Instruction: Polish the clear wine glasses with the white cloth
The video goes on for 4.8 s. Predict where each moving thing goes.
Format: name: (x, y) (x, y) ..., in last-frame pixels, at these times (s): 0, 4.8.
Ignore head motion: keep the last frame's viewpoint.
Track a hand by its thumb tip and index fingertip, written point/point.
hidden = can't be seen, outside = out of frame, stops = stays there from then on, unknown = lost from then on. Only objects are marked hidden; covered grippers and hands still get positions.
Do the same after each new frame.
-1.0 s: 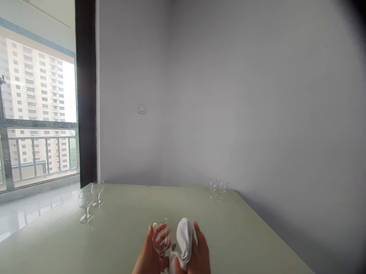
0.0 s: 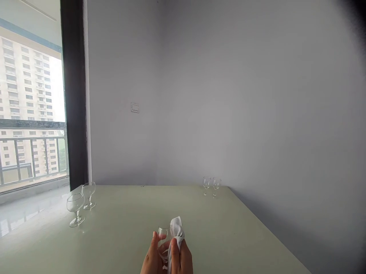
clear wine glass: (164, 244) (225, 188)
left hand: (158, 230)/(166, 236) (89, 205)/(81, 206)

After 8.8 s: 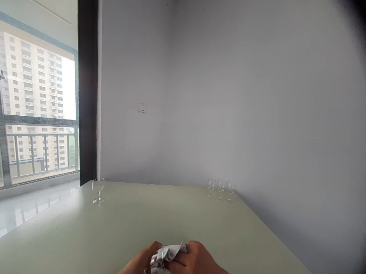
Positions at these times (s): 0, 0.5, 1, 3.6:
white cloth: (167, 256) (155, 247) (178, 246) hidden
clear wine glass: (157, 263) (159, 248) (167, 251) (148, 218)
left hand: outside/(165, 259) (147, 235)/(166, 239) (160, 242)/(169, 247) (160, 215)/(154, 208)
right hand: (177, 269)/(166, 265) (158, 261)/(156, 243) (181, 226)/(173, 233) unknown

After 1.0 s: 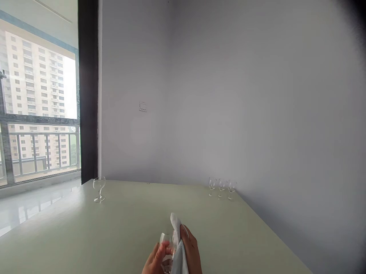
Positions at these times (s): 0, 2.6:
clear wine glass: (167, 250) (149, 217)
left hand: (160, 241)/(169, 246) (160, 214)/(154, 206)

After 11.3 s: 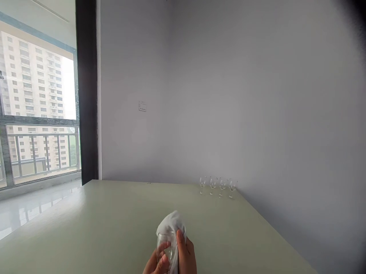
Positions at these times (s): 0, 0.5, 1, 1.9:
white cloth: (172, 231) (175, 230) (173, 231) (167, 254)
clear wine glass: hidden hidden (166, 242) (158, 237)
right hand: (180, 230)/(171, 232) (178, 230)/(171, 229) (178, 231)/(171, 230) (158, 245)/(157, 255)

